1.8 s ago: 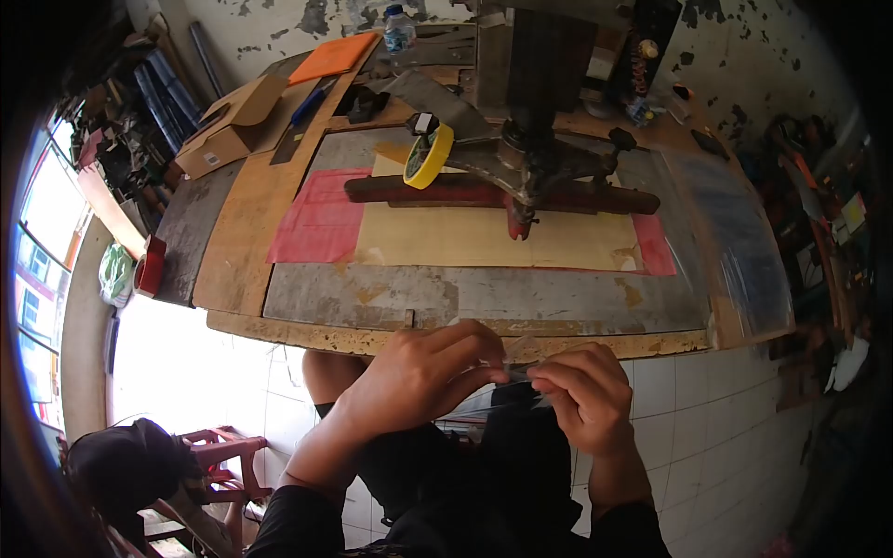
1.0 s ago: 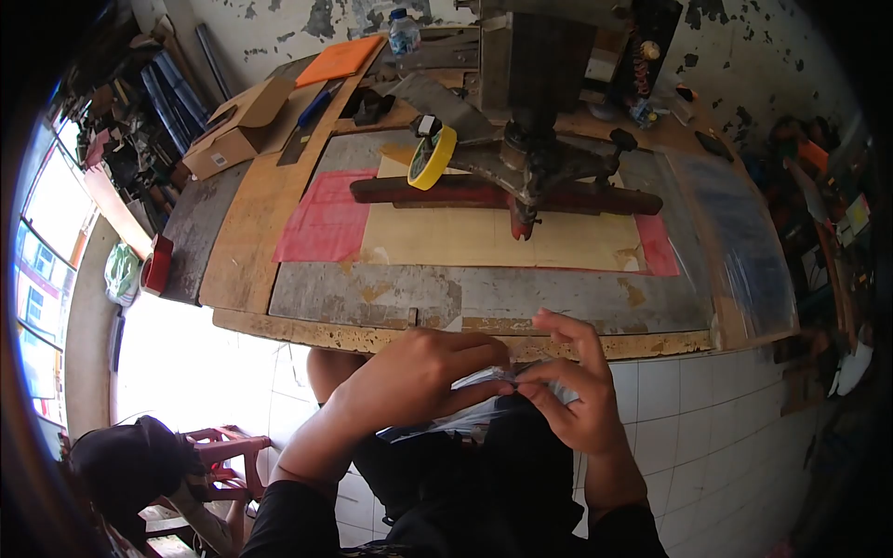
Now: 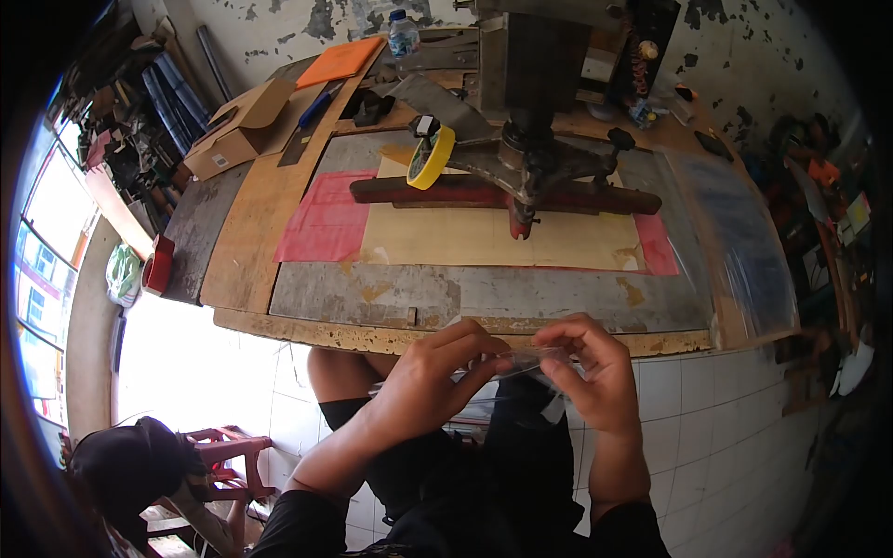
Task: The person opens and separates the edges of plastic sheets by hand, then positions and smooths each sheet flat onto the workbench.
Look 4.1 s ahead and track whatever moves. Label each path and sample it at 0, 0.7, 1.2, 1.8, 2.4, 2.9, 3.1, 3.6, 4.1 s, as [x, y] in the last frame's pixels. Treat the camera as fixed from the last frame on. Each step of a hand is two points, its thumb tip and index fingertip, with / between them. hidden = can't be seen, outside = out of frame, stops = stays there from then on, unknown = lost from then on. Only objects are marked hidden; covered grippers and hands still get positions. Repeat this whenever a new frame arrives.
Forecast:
clear plastic sheet: [509, 388] [514, 388] [525, 376] [499, 355] [495, 353] [498, 356] stops
left hand: [504, 370]/[502, 356] [498, 356]/[506, 330] [418, 357]/[413, 327] [424, 271]/[430, 257] [431, 279]/[429, 279] [429, 275]/[426, 272] [429, 278]/[432, 275] [433, 282]/[438, 286] [433, 292]/[425, 255]
right hand: [546, 358]/[549, 330] [536, 357]/[533, 344] [639, 298]/[636, 290] [591, 295]/[591, 274] [597, 294]/[596, 285] [598, 285]/[597, 287] [603, 278]/[598, 281] [602, 278]/[599, 279] [607, 288]/[605, 288]

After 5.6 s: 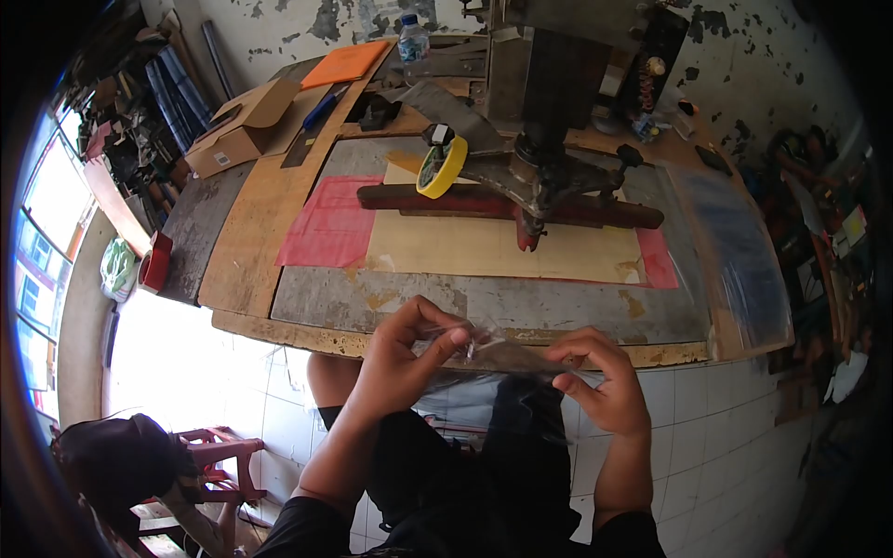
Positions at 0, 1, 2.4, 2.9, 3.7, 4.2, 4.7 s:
left hand: [462, 336]/[453, 332] [464, 368]/[444, 354] [422, 339]/[407, 341] [430, 322]/[418, 325] [491, 349]/[474, 312] [500, 341]/[495, 332] [497, 348]/[495, 340]
right hand: [553, 374]/[556, 363] [562, 375]/[554, 370] [609, 348]/[610, 344] [573, 380]/[585, 359] [503, 365]/[516, 315] [517, 343]/[525, 332] [516, 349]/[519, 335]

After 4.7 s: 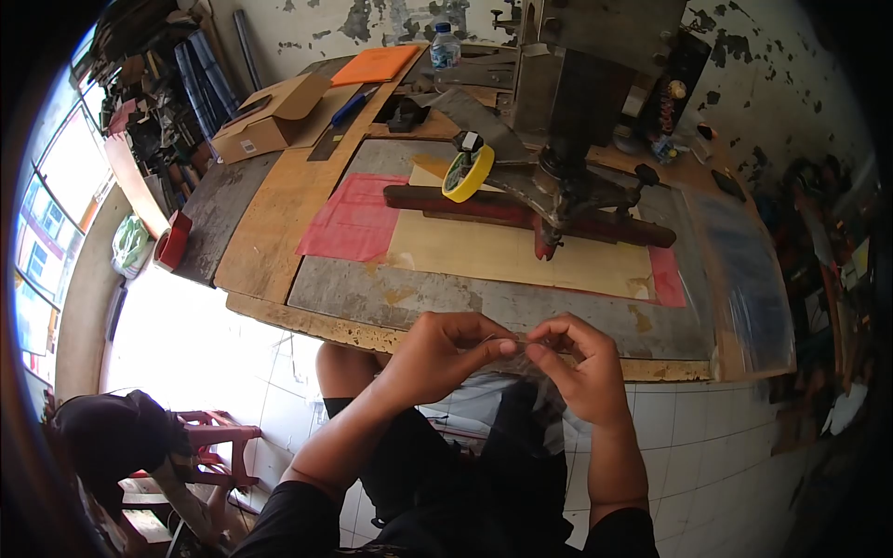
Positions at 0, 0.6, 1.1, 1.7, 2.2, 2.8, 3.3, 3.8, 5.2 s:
clear plastic sheet: [505, 388] [513, 390] [519, 369] [508, 366] [510, 356] [513, 359] [523, 357] [538, 364] [563, 353]
left hand: [511, 347]/[508, 341] [502, 359]/[500, 333] [456, 277]/[457, 275] [461, 296]/[452, 252] [449, 282]/[432, 245] [534, 320]/[532, 293] [531, 295]/[524, 296] [544, 348]/[540, 296] unknown
right hand: [528, 350]/[532, 337] [562, 343]/[560, 343] [636, 302]/[627, 305] [629, 303]/[633, 296] [591, 327]/[626, 281] [580, 348]/[607, 298] [578, 350]/[605, 295] [608, 350]/[636, 302] [631, 350]/[660, 307]

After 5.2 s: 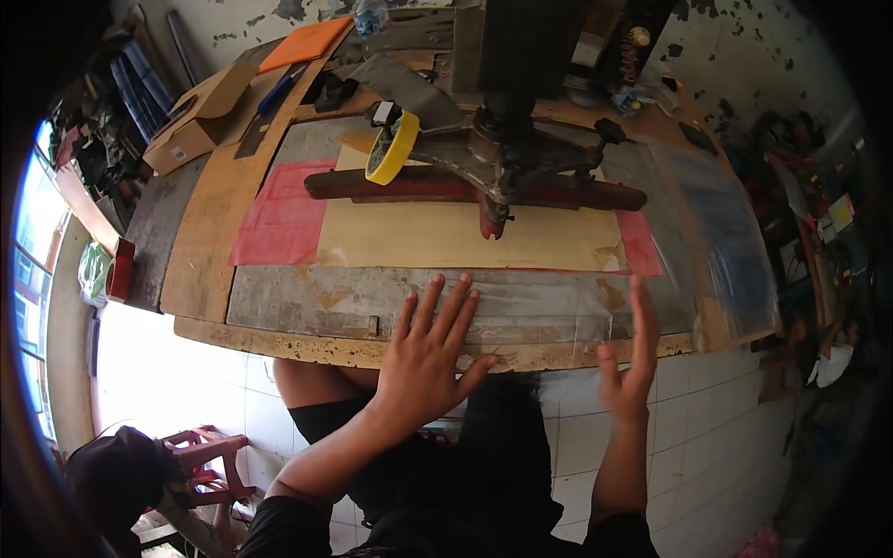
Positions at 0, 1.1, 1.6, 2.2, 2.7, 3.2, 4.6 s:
clear plastic sheet: [523, 349] [506, 367] [568, 330] [527, 328] [522, 303] hidden [515, 308]
right hand: [603, 340]/[635, 289] [594, 349]/[611, 339] [671, 331]/[681, 321] [618, 348]/[624, 316] [598, 316]/[612, 276] unknown

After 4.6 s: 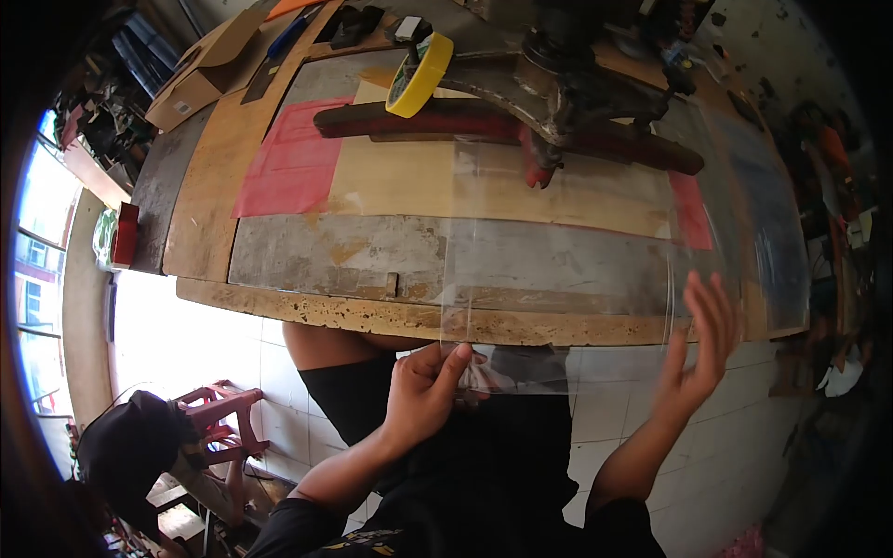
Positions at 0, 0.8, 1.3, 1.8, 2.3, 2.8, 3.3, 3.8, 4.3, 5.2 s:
clear plastic sheet: [561, 272] [564, 266] [568, 269] [575, 270] [377, 499] [189, 426] [274, 323] [268, 323] hidden hidden
left hand: [467, 349]/[482, 360] [434, 390]/[402, 381] [467, 372]/[494, 344] [462, 365]/[491, 341] [218, 498]/[213, 481] [124, 430]/[116, 421] [317, 323]/[311, 307] [280, 354]/[287, 347] [231, 246]/[229, 223] [289, 217]/[279, 200]
right hand: [664, 327]/[689, 287] [548, 365]/[533, 344] [583, 363]/[573, 340] [649, 352]/[647, 342] [568, 510]/[615, 491] [586, 342]/[600, 315] [580, 345]/[591, 315] [648, 510]/[605, 464] unknown

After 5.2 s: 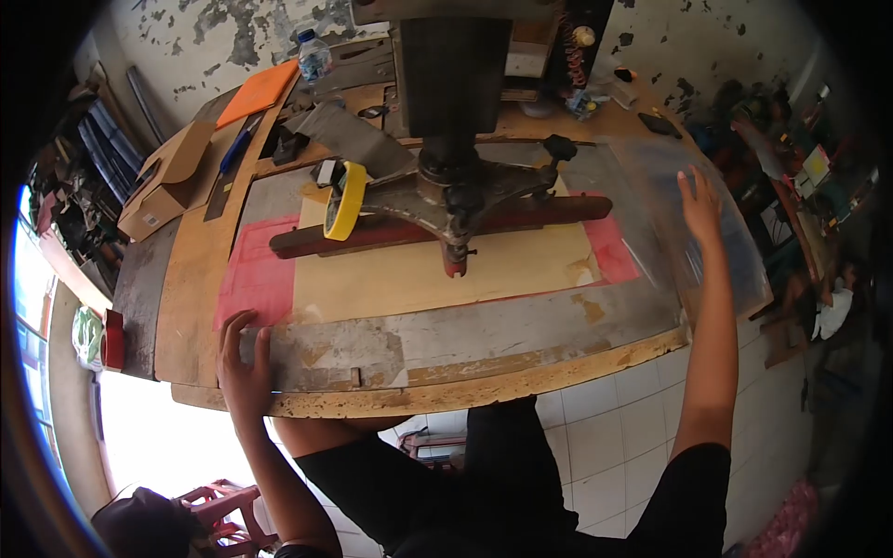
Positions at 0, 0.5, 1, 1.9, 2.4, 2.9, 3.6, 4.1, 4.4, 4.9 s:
right hand: [680, 176]/[686, 168] [669, 198]/[684, 189] [672, 198]/[686, 191] [683, 204]/[686, 207] [683, 204]/[684, 206] [683, 202]/[686, 200] [684, 206]/[687, 201] [684, 204]/[686, 206] stops

